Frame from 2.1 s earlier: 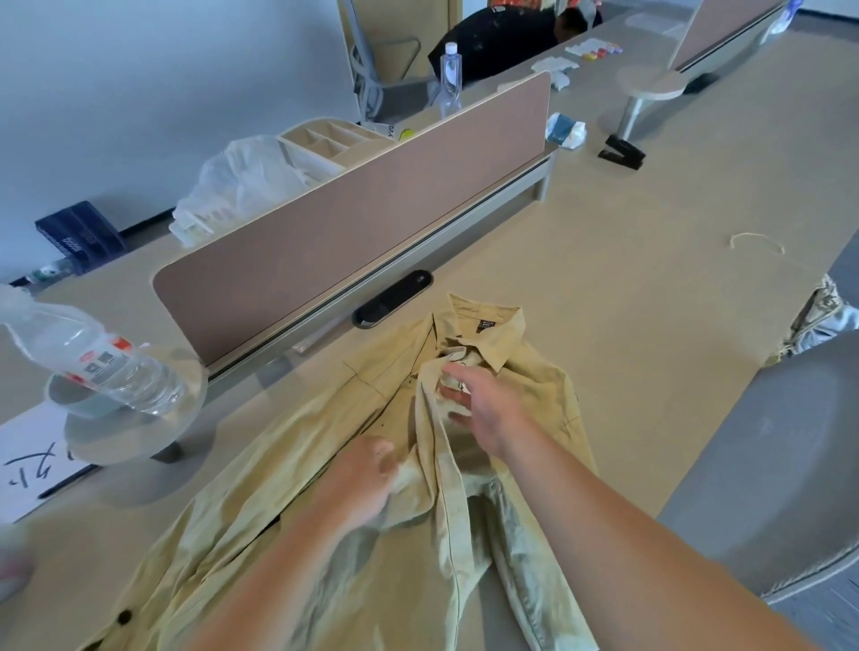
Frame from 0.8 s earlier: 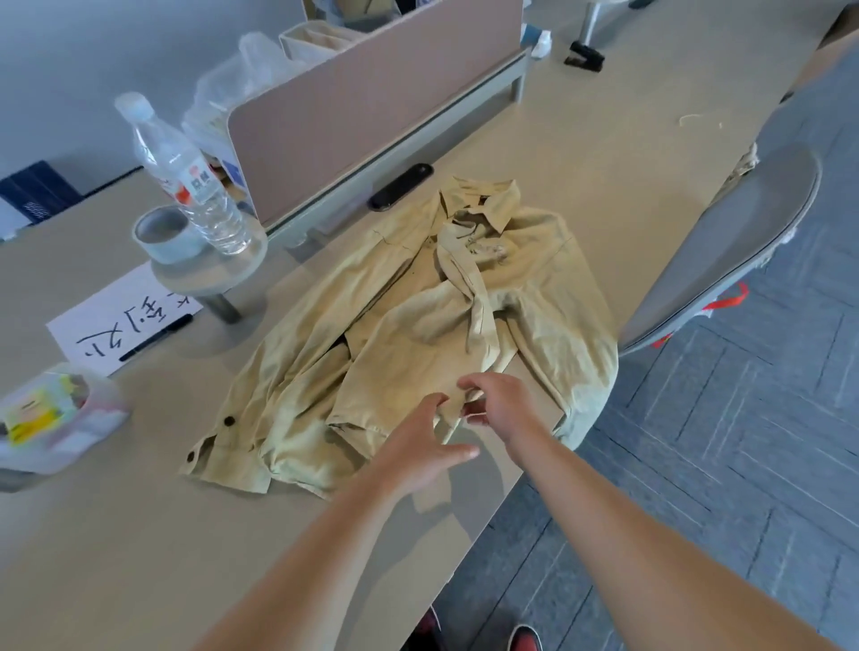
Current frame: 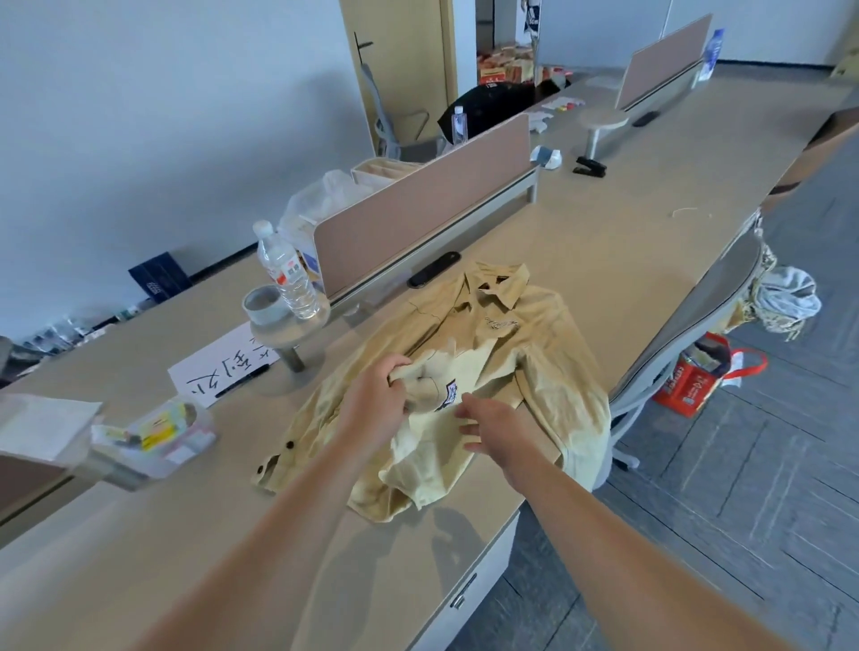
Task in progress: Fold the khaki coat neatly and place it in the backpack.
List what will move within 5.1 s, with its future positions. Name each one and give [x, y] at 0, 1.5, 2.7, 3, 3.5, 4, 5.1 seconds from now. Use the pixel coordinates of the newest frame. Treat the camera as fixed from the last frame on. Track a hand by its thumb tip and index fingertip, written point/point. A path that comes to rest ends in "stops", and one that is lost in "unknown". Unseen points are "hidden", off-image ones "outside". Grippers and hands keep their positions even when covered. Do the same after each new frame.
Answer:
khaki coat: [450, 369] [396, 383] [419, 388] [421, 392] [424, 403] [413, 400] [384, 404]
left hand: [393, 379]/[414, 361] [350, 428]/[365, 411] [367, 461]/[385, 447] [391, 482]/[388, 489] [393, 486]/[382, 496] [343, 473]/[353, 475] [355, 458]/[363, 457]
right hand: [462, 396]/[454, 416] [398, 519]/[407, 504] [448, 491]/[464, 484] [462, 492]/[467, 483] [472, 499]/[473, 497] [438, 503]/[443, 491] [420, 470]/[437, 460]

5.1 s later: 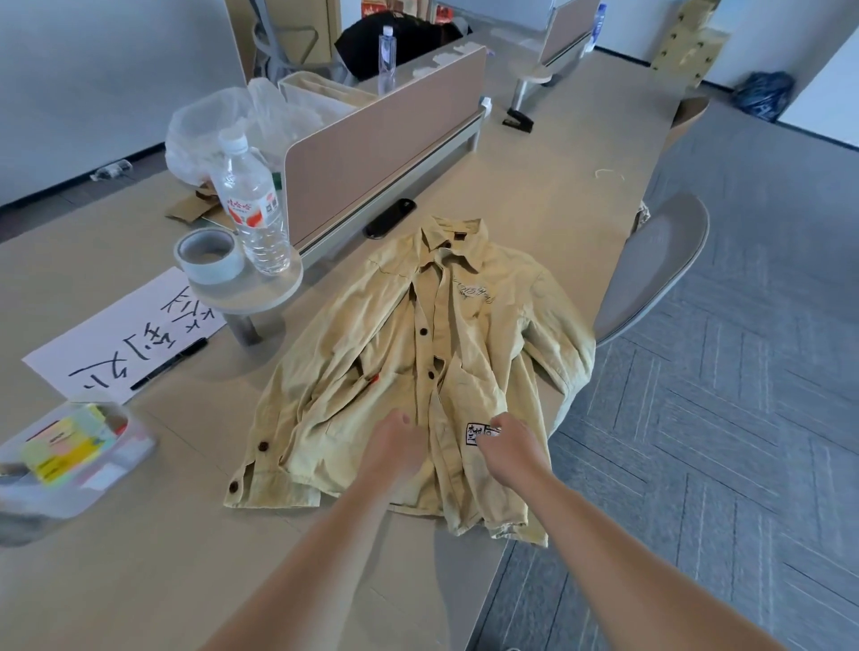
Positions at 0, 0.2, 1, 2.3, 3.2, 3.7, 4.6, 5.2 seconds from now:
khaki coat: [427, 369] [433, 367] [448, 349] [438, 336] [431, 305] [432, 311] [440, 306] [419, 332]
left hand: [410, 434]/[416, 431] [418, 409]/[425, 408] [440, 365]/[451, 367] [394, 307]/[367, 298] [364, 283]/[339, 275] [347, 328]/[315, 329] [328, 375]/[331, 377] [287, 438]/[291, 430]
right hand: [487, 434]/[490, 421] [483, 409]/[486, 391] [468, 357]/[469, 361] [423, 275]/[416, 273] [378, 221]/[376, 227] [367, 260]/[361, 259] [379, 312]/[369, 313] [306, 375]/[297, 355]

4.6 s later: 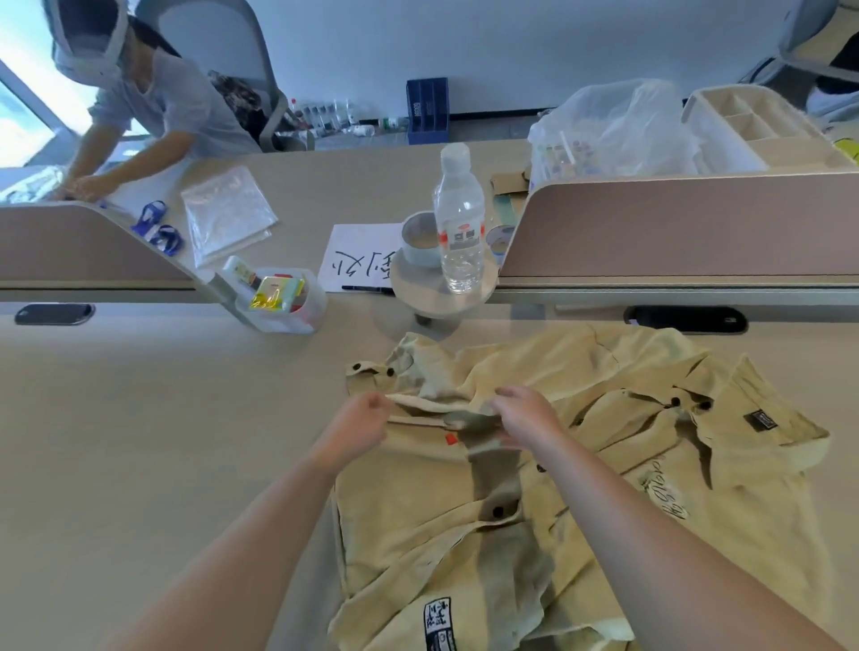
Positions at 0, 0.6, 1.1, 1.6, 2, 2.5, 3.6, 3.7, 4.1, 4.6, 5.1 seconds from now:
khaki coat: [564, 470] [503, 467] [474, 455] [462, 454] [456, 469] [481, 488] [547, 459] [551, 455] [568, 461] [572, 472] [566, 474]
left hand: [384, 408]/[392, 411] [340, 413]/[351, 410] [311, 404]/[309, 402] [370, 383]/[358, 372] [302, 329]/[314, 328] [311, 436]/[315, 442] [493, 363]/[498, 376] [504, 356]/[508, 370] [521, 425]/[535, 433] [560, 381]/[564, 372] [482, 386]/[494, 394]
right hand: [493, 404]/[495, 394] [382, 388]/[407, 365] [380, 338]/[380, 335] [364, 334]/[364, 332] [371, 367]/[387, 348] [392, 444]/[403, 437] [611, 357]/[610, 372] [613, 356]/[614, 374] [680, 374]/[686, 367] [620, 359]/[616, 351] [569, 377]/[567, 385]

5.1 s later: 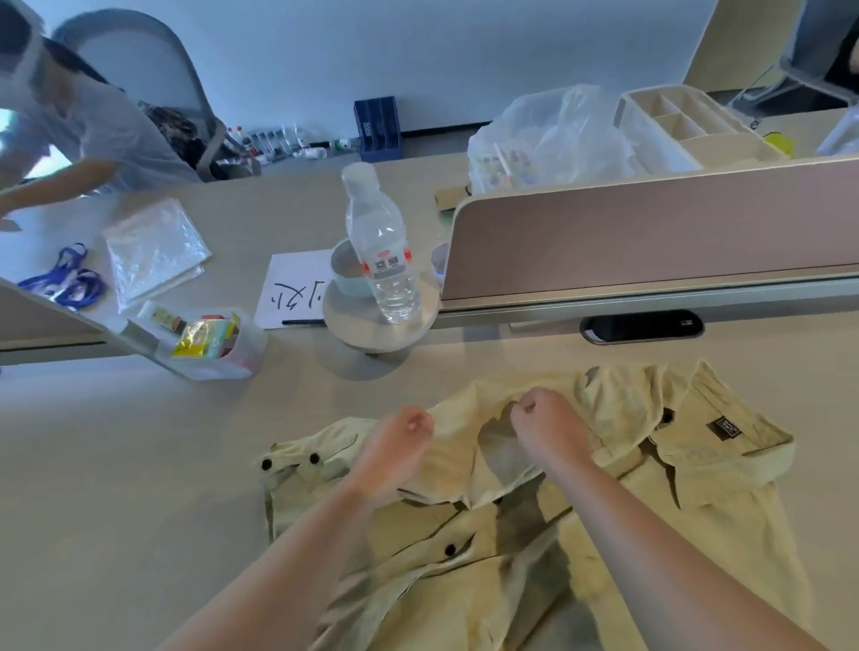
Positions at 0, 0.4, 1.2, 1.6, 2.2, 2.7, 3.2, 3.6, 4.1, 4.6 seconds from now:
khaki coat: [523, 517] [487, 530] [420, 581] [424, 579] [431, 584] [439, 578] [435, 573] [432, 572] [446, 563] [498, 610]
left hand: [423, 426]/[437, 433] [287, 475]/[283, 457] [251, 462]/[258, 468] [276, 476]/[293, 485] [284, 518]/[304, 528] [283, 494]/[306, 486] [269, 470]/[266, 486] [280, 470]/[298, 468] [416, 598]/[429, 621] outside
right hand: [520, 403]/[519, 411] [374, 466]/[374, 470] [292, 529]/[291, 539] [348, 519]/[369, 505] [347, 521]/[346, 537] [328, 520]/[350, 509] [331, 515]/[348, 509] [328, 511]/[339, 505] outside outside

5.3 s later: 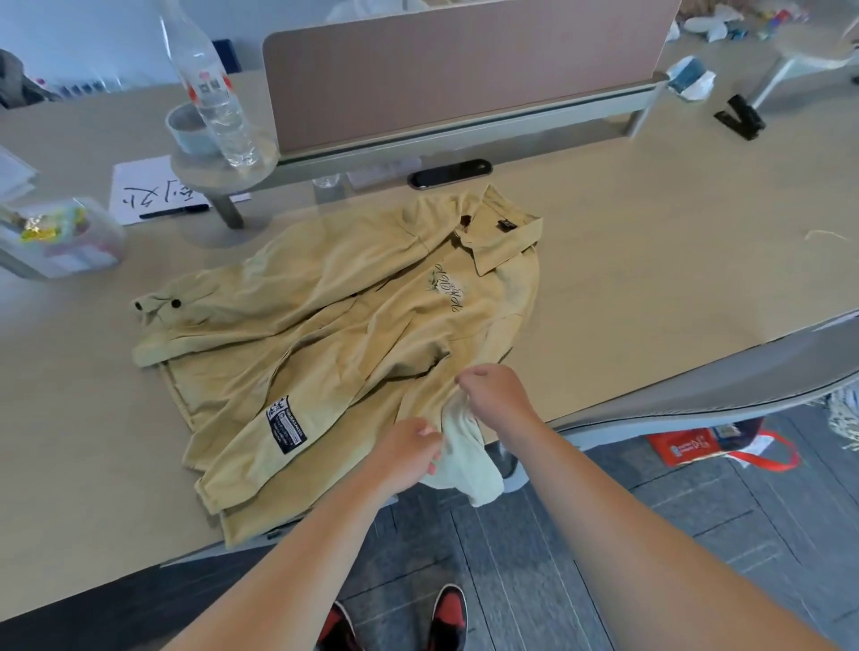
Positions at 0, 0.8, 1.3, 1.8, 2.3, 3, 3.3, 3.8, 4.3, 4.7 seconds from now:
khaki coat: [349, 336] [361, 327] [355, 315] [287, 325] [238, 326] [265, 338] [277, 331] [327, 324] [333, 318] [323, 314]
left hand: [435, 438]/[438, 452] [395, 384]/[413, 381] [417, 345]/[431, 346] [298, 414]/[312, 421] [197, 433]/[225, 429] [218, 421]/[205, 428] [301, 377]/[314, 379] [411, 329]/[424, 330] [406, 321]/[419, 322] [415, 337]/[430, 328]
right hand: [465, 385]/[470, 393] [453, 378]/[453, 339] [395, 418]/[400, 434] [349, 404]/[349, 401] [271, 434]/[257, 442] [305, 495]/[286, 505] [356, 448]/[350, 449] [432, 360]/[446, 349] [469, 358]/[473, 359] [426, 367]/[428, 370]

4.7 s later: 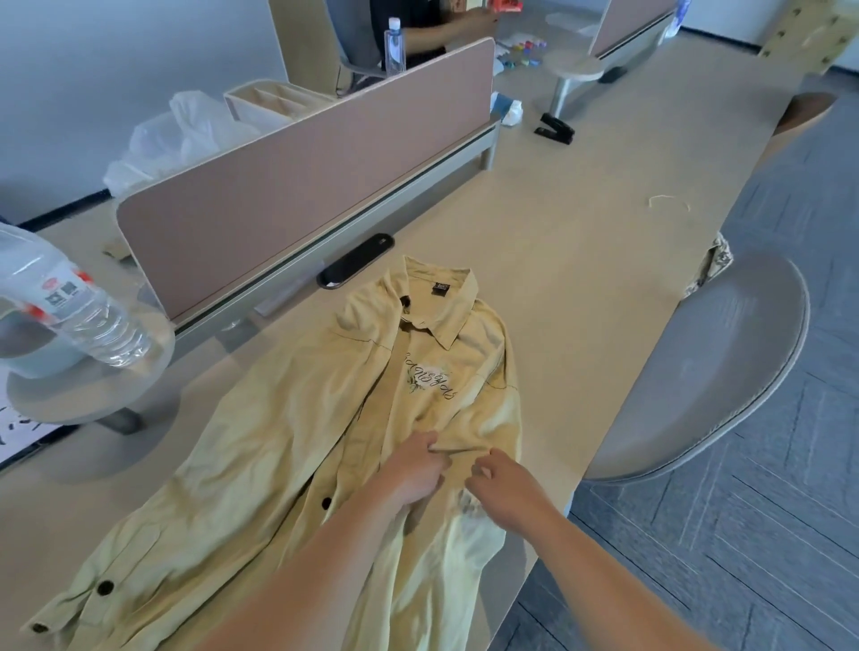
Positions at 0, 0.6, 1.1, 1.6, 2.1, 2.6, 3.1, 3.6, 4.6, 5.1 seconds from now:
khaki coat: [329, 483] [359, 442] [373, 410] [369, 429] [339, 491] [342, 491] [371, 503] [372, 525] [373, 529] [303, 535]
left hand: [446, 453]/[451, 433] [477, 399]/[489, 378] [488, 346]/[496, 341] [449, 369]/[462, 363] [413, 535]/[422, 525] [396, 619]/[404, 585] outside outside outside outside
right hand: [472, 477]/[474, 478] [509, 366]/[509, 377] [523, 345]/[521, 349] [495, 375]/[493, 375] [453, 521]/[454, 493] [433, 608]/[436, 562] [455, 637]/[446, 632] outside/[410, 635] [448, 549]/[437, 544] [350, 516]/[352, 544]

